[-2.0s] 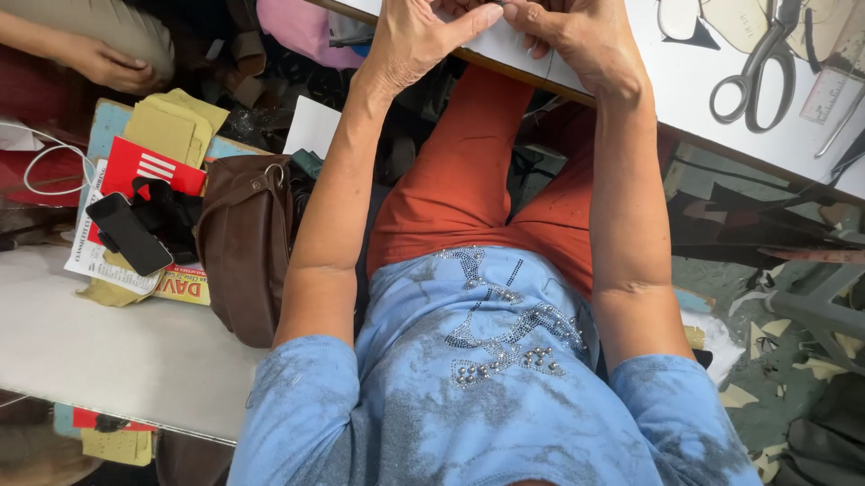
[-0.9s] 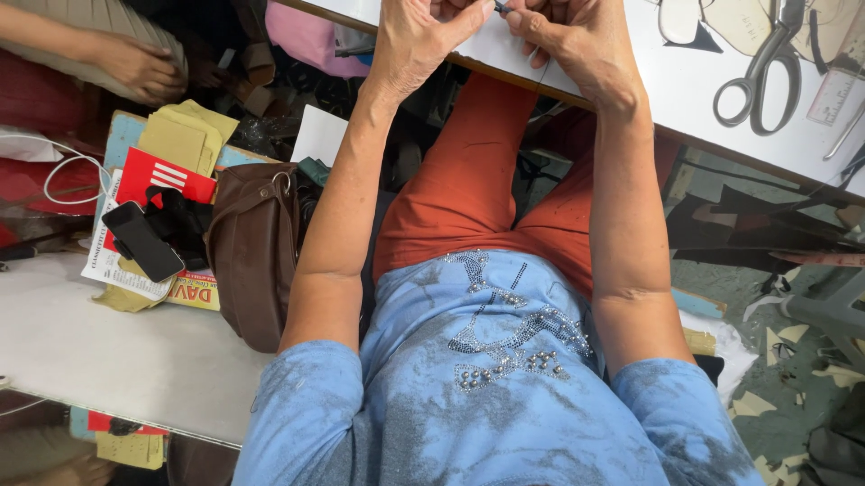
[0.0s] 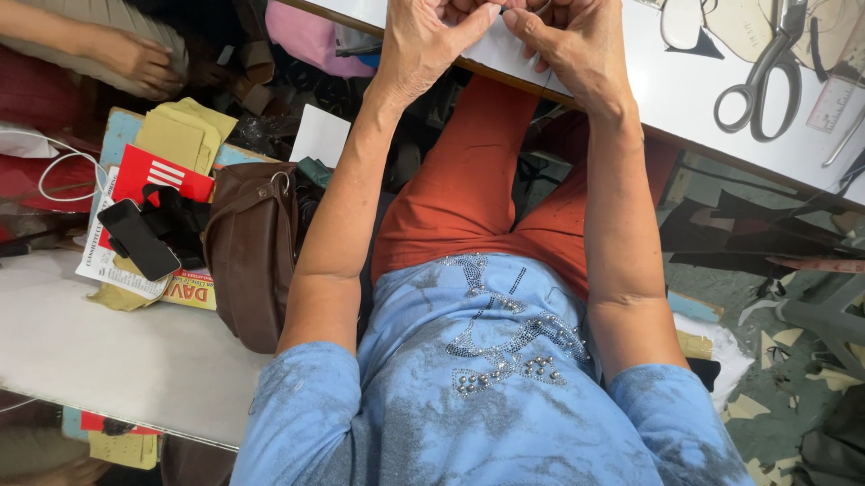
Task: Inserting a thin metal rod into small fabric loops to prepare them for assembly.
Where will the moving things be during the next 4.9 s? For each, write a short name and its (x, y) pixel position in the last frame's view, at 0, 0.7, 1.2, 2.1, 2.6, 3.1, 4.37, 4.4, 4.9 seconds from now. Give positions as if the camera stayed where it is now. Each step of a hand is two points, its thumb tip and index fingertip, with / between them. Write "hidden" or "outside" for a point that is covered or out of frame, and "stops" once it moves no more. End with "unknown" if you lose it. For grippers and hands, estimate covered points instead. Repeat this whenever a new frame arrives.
left hand: (496, 2)/(488, 6) outside (502, 16)/(491, 12) (503, 12)/(510, 13) (494, 11)/(501, 14) (493, 1)/(487, 1) outside/(481, 4) outside outside
right hand: (508, 10)/(515, 4) (524, 7)/(526, 21) (523, 6)/(523, 19) (515, 14)/(518, 19) (511, 11)/(508, 18) outside/(511, 15) outside/(514, 18) stops

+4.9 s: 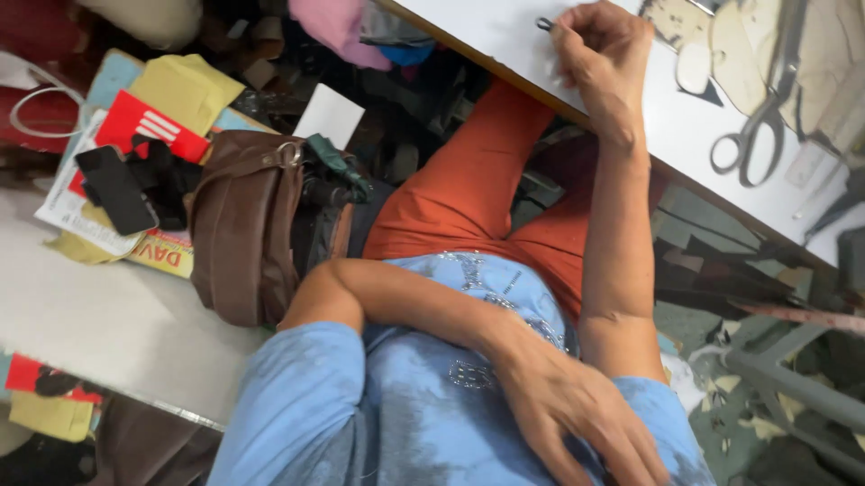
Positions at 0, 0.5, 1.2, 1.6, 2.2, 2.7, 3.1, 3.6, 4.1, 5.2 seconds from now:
left hand: outside (584, 432)/(623, 427) (458, 345)/(491, 338) (447, 365)/(480, 357) (594, 434)/(619, 413) (603, 458)/(604, 430) (597, 461)/(599, 432) (597, 464)/(601, 430) (591, 471)/(600, 440) (597, 477)/(604, 446)

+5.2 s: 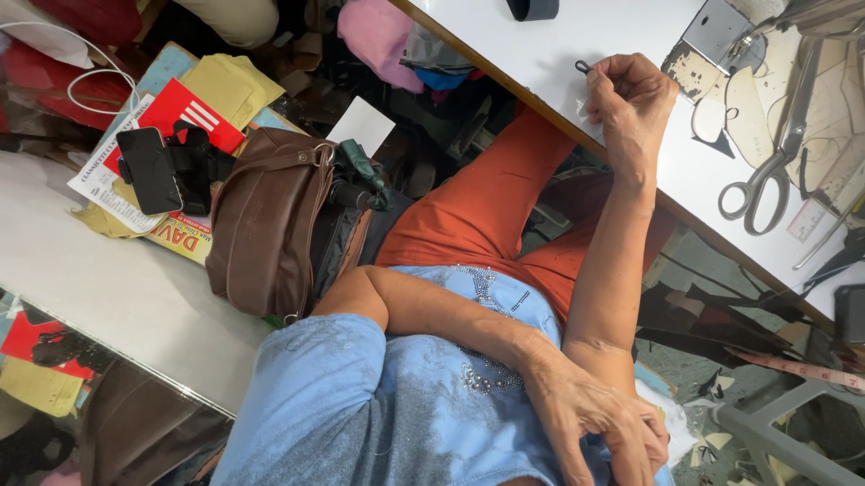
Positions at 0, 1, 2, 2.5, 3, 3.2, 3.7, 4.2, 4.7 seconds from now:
small black fabric loop: (582, 68) (604, 71) hidden hidden (588, 71) (588, 76) (602, 84) (614, 87) (625, 69)
right hand: (594, 70)/(590, 78) (615, 70)/(608, 81) (623, 78)/(618, 90) (619, 75)/(617, 89) (616, 74)/(611, 92) (616, 73)/(611, 90) (623, 69)/(617, 76) (636, 68)/(630, 75) (625, 75)/(625, 68)

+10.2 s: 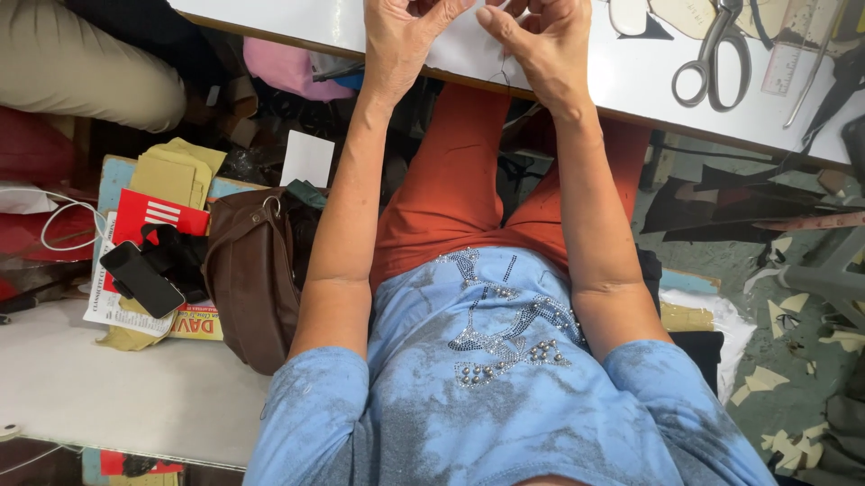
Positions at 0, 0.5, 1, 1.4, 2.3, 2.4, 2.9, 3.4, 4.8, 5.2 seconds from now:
small black fabric loop: hidden hidden hidden (501, 21) (510, 64) (510, 61) (482, 52) (484, 52) (497, 71) (493, 69)
right hand: (485, 8)/outside (489, 1)/(491, 13) outside/(509, 9) (524, 32)/(514, 35) (536, 60)/(532, 58) (535, 62)/(530, 59) (505, 70)/(500, 70) (509, 71)/(488, 66) (505, 75)/(499, 75) (510, 73)/(497, 74)

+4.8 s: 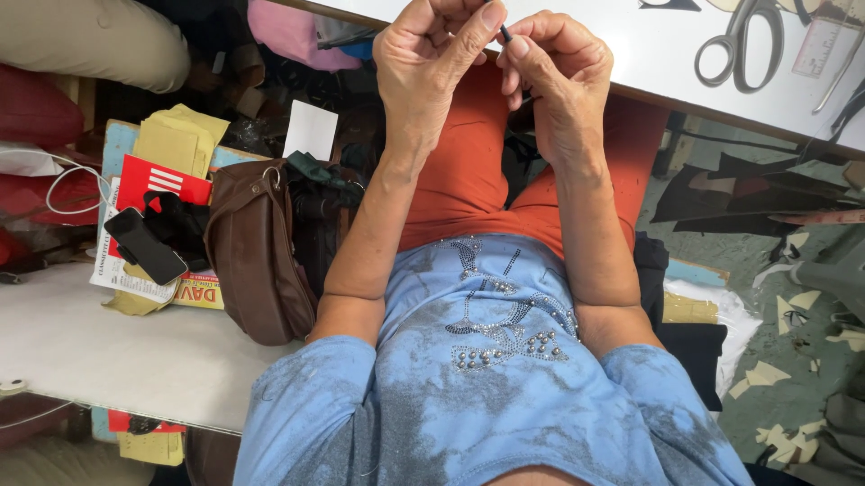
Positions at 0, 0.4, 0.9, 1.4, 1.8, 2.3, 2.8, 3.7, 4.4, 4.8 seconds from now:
small black fabric loop: (504, 32) (500, 30) (485, 20) (490, 34) (492, 49) (494, 43) (455, 11) (449, 53) (455, 75) (458, 79)
large metal scissors: (745, 27) (745, 27) (745, 27) (745, 27) (745, 27) (745, 27) (745, 36) (575, 190) (545, 202) (544, 200)
left hand: (496, 13)/(488, 11) (494, 17)/(486, 16) (488, 22)/(481, 12) (491, 34)/(484, 25) (498, 60)/(493, 55) (502, 53)/(494, 51) (465, 18)/outside (459, 66)/(450, 31) (472, 76)/(468, 51) (478, 82)/(471, 59)
right hand: (513, 38)/(507, 38) (518, 35)/(504, 37) (499, 46)/(500, 52) (502, 54)/(502, 57) (503, 56)/(508, 57) (500, 57)/(502, 54) (716, 34)/(736, 10) (612, 249)/(613, 251) (581, 258)/(591, 262) (580, 255)/(588, 259)

